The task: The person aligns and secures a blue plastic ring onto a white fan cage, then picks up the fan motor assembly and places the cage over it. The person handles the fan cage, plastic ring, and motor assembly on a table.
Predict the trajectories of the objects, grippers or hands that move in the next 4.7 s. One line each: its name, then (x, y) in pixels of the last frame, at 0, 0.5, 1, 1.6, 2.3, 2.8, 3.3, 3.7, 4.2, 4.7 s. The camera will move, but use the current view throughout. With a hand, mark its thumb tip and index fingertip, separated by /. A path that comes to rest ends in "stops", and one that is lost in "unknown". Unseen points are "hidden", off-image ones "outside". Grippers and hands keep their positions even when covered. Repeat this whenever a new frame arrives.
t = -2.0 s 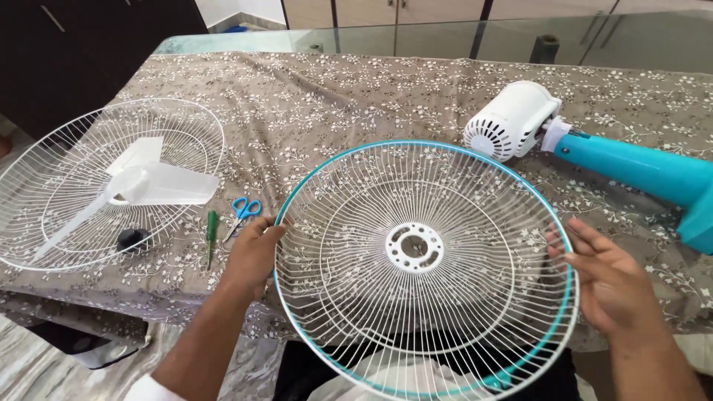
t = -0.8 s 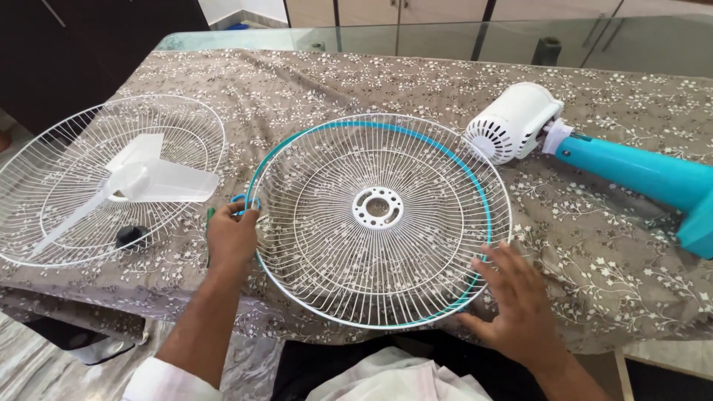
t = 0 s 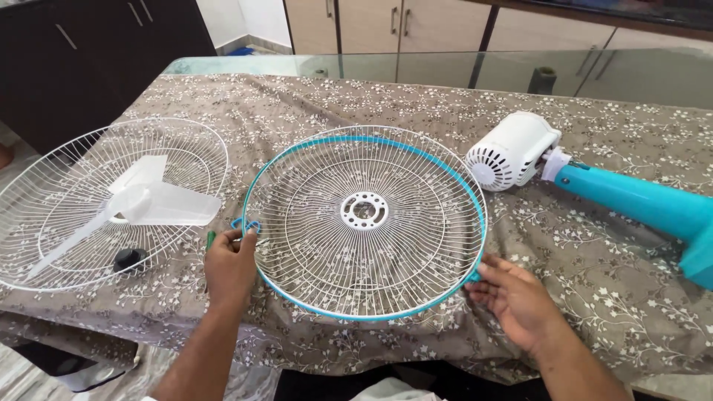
white rear fan cage with perforated hub: (363, 213) (366, 208) (364, 207) (358, 169) (341, 138) stops
blue plastic ring: (363, 226) (367, 226) (370, 225) (358, 182) (343, 153) stops
fan motor assembly with turquoise stand: (619, 193) (619, 193) (619, 193) (619, 193) (619, 193) (619, 193) (556, 158) (550, 174) (541, 194) (536, 211)
left hand: (254, 233)/(244, 233) (253, 229)/(246, 221) (349, 326)/(342, 292) (316, 236)/(312, 233) (306, 199)/(315, 167) (396, 171)/(381, 138) (416, 124)/(393, 117) (414, 172)/(383, 136) (419, 235)/(399, 198) (419, 234)/(370, 181)
right hand: (484, 268)/(475, 259) (468, 258)/(472, 244) (466, 256)/(473, 241) (471, 257)/(466, 250) (454, 257)/(450, 253) (513, 172)/(526, 145) (509, 154)/(513, 123) (497, 166)/(514, 133) (485, 188)/(494, 156) (488, 227)/(478, 189)

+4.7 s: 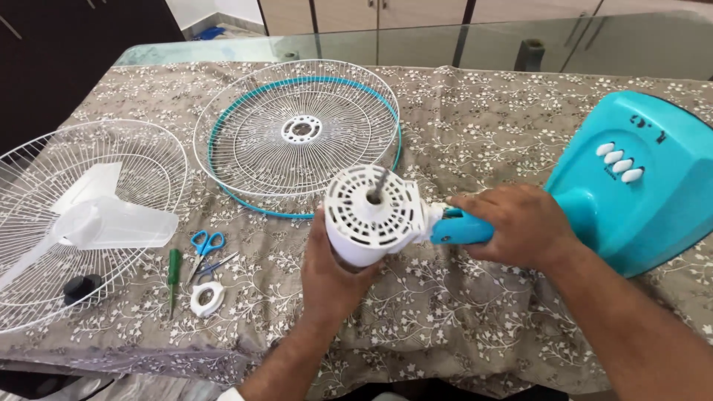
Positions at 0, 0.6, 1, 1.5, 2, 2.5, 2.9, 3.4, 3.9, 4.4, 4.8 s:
fan motor assembly with turquoise stand: (524, 219) (533, 227) (548, 233) (541, 241) (540, 235) (538, 233) (541, 236) (540, 238) (532, 216) (544, 234) (545, 233)
left hand: (385, 260)/(319, 202) (393, 276)/(323, 213) (386, 287)/(313, 225) (370, 298)/(299, 246) (374, 283)/(313, 229) (375, 278)/(314, 220) (379, 288)/(313, 224) (384, 297)/(317, 224) (380, 265)/(320, 203) (387, 286)/(318, 215) (388, 285)/(311, 215)
right hand: (467, 246)/(453, 202) (466, 246)/(483, 192) (452, 273)/(488, 227) (457, 275)/(490, 230) (454, 274)/(483, 226) (457, 276)/(484, 228) (457, 275)/(485, 228) (457, 273)/(490, 229) (457, 273)/(487, 226) (456, 275)/(490, 230) (458, 274)/(495, 231)

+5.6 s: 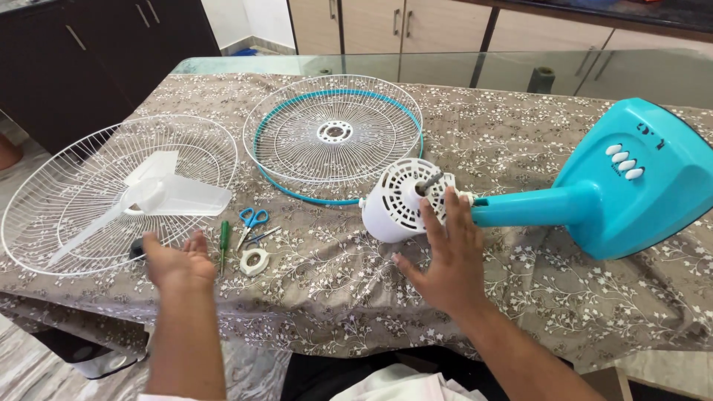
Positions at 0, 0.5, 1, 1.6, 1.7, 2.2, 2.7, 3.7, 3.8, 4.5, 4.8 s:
white rear fan cage with perforated hub: (334, 131) (334, 131) (334, 131) (334, 131) (334, 131) (334, 131) (334, 131) (336, 131) (337, 132) (364, 83) (406, 82)
white front fan cage with blade and black cap: (124, 194) (122, 190) (158, 103) (215, 135) (185, 151) (130, 187) stops
left hand: (152, 233)/(171, 245) (153, 237)/(160, 247) (172, 181)/(179, 190) (216, 196)/(225, 205) (199, 204)/(207, 213) (162, 232)/(169, 241) (167, 221)/(146, 238) (305, 168)/(306, 175) (307, 163)/(307, 171) (318, 157)/(315, 167) (331, 161)/(324, 168)
right hand: (397, 258)/(425, 202) (404, 242)/(424, 185) (405, 243)/(421, 181) (409, 240)/(422, 179) (408, 240)/(422, 179) (407, 233)/(422, 180) (410, 234)/(424, 179) (410, 228)/(441, 188) (410, 227)/(441, 188) (413, 224)/(436, 188) (411, 223)/(431, 185)

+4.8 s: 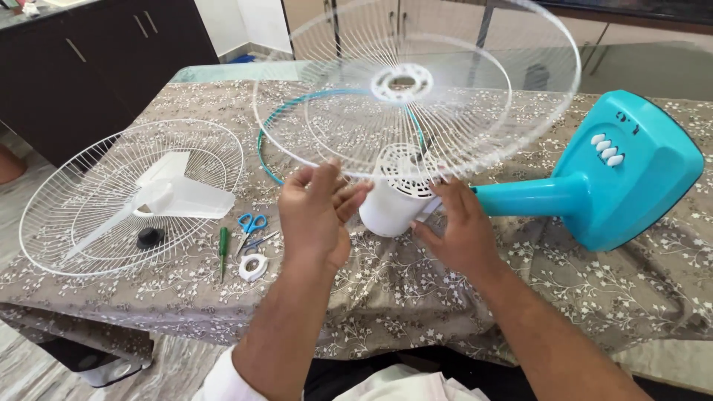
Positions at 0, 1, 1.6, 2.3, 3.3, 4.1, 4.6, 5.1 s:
white rear fan cage with perforated hub: (403, 84) (411, 145) (422, 164) (419, 164) (386, 162) (373, 164) stops
left hand: (332, 164)/(325, 171) (320, 201)/(308, 203) (308, 195)/(299, 191) (309, 190)/(300, 183) (276, 208)/(244, 170) (268, 214)/(228, 161) (253, 197)/(229, 156) (257, 197)/(230, 153)
right hand: (413, 224)/(432, 185) (439, 238)/(445, 214) (547, 206)/(556, 169) (451, 194)/(468, 142) (396, 223)/(404, 125) (399, 220)/(400, 127) (398, 220)/(401, 126) (405, 222)/(399, 127)

